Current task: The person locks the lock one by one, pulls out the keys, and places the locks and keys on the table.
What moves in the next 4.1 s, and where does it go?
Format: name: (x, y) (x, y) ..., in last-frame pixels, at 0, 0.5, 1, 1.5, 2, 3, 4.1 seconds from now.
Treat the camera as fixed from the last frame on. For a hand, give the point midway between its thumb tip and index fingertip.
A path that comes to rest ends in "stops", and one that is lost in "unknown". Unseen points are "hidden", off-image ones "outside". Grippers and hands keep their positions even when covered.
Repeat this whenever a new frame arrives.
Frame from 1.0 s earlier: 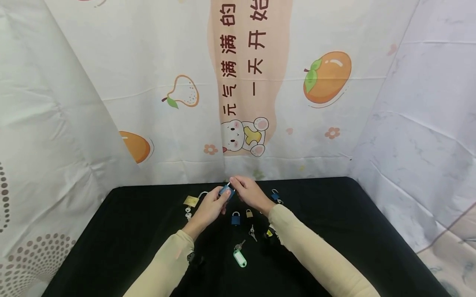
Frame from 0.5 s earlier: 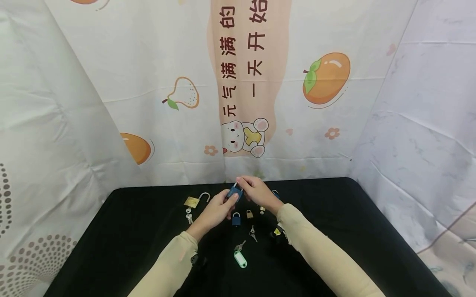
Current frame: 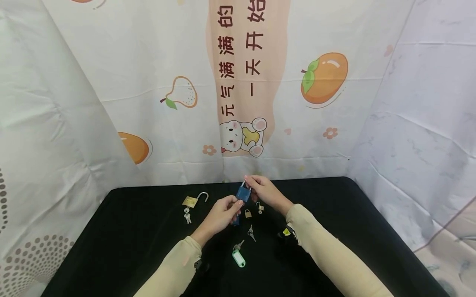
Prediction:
large blue padlock: (243, 192) (242, 187) (246, 187) (259, 181) (262, 185) (264, 191) (269, 213)
large silver key: hidden hidden (242, 199) (254, 205) (268, 234) (267, 244) (267, 244)
left hand: (246, 206) (244, 199) (248, 201) (259, 211) (272, 240) (271, 232) (274, 223)
right hand: (250, 184) (247, 187) (251, 184) (263, 178) (266, 183) (267, 189) (273, 207)

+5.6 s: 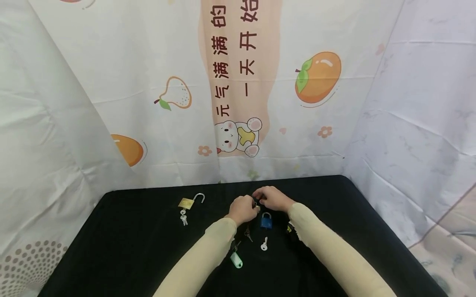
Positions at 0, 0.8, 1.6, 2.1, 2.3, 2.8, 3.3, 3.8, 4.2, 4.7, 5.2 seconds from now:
tiny brass padlock: hidden (257, 205) (260, 201) (260, 202) (258, 201) (257, 200) (256, 198) (254, 197) (254, 198) (253, 196) (249, 193)
left hand: (259, 212) (259, 211) (265, 208) (264, 209) (262, 207) (261, 205) (261, 203) (259, 202) (258, 203) stops

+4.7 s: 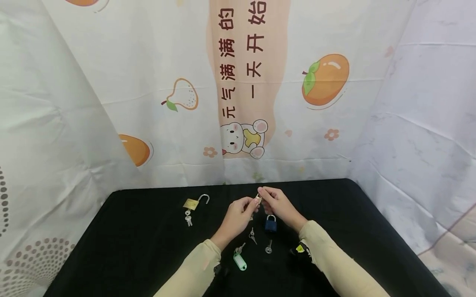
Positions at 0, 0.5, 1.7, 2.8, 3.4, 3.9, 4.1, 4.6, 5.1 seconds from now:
tiny brass padlock: (258, 198) (254, 195) (259, 203) (276, 196) (281, 202) (282, 206) (282, 207) (282, 213) (283, 218)
tiny silver key: hidden hidden hidden (275, 230) hidden hidden hidden (283, 237) (283, 237)
left hand: (263, 205) (260, 204) (266, 211) (279, 235) (288, 244) (288, 241) (290, 238) (287, 217) (289, 221)
right hand: (265, 198) (265, 194) (261, 199) (278, 192) (284, 201) (284, 203) (285, 204) (286, 210) (287, 214)

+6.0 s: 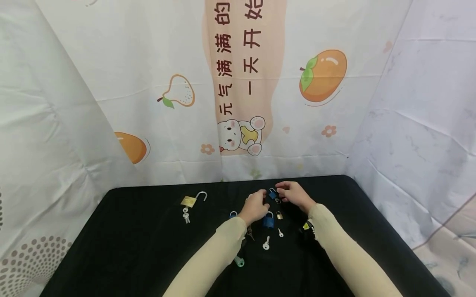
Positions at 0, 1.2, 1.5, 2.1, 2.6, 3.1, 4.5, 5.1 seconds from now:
small blue padlock: (273, 195) (266, 196) (263, 194) (250, 213) (250, 209) (249, 207) (250, 200) (254, 200)
left hand: (272, 198) (271, 200) (267, 197) (254, 219) (252, 216) (251, 213) (258, 213) (259, 213)
right hand: (282, 189) (275, 189) (272, 187) (259, 210) (262, 210) (261, 208) (262, 196) (257, 194)

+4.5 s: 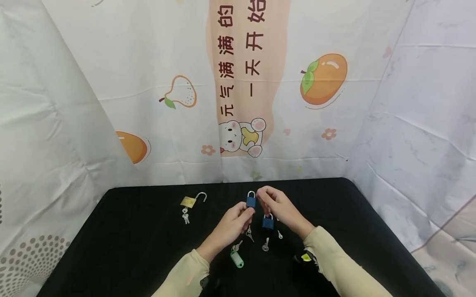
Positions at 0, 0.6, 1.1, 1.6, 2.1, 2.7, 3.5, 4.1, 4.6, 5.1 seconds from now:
small blue padlock: (251, 200) (254, 201) (255, 200) (268, 188) (266, 192) (265, 194) (257, 196) (258, 199) stops
left hand: (258, 214) (259, 214) (258, 212) (263, 224) (263, 221) (258, 216) (258, 198) (260, 203) (255, 204) (227, 199)
right hand: (262, 197) (257, 195) (258, 199) (272, 186) (270, 189) (269, 192) (261, 193) (265, 197) (268, 196) (261, 193)

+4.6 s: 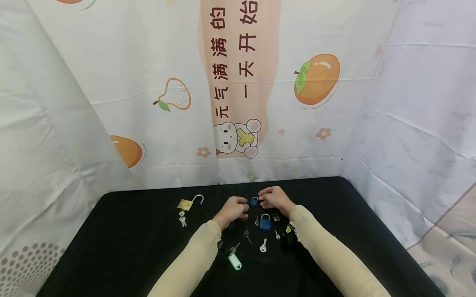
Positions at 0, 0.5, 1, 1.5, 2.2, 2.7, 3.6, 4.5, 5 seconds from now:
large brass padlock with keys: (186, 205) (186, 205) (186, 205) (186, 204) (187, 204) (189, 203) (212, 196) (235, 200) (235, 203)
left hand: (252, 205) (224, 200) (184, 201) (186, 209) (190, 210) (191, 209) (218, 197) (240, 199) (238, 199)
right hand: (265, 196) (258, 194) (227, 196) (205, 200) (205, 202) (207, 201) (226, 183) (247, 187) (251, 188)

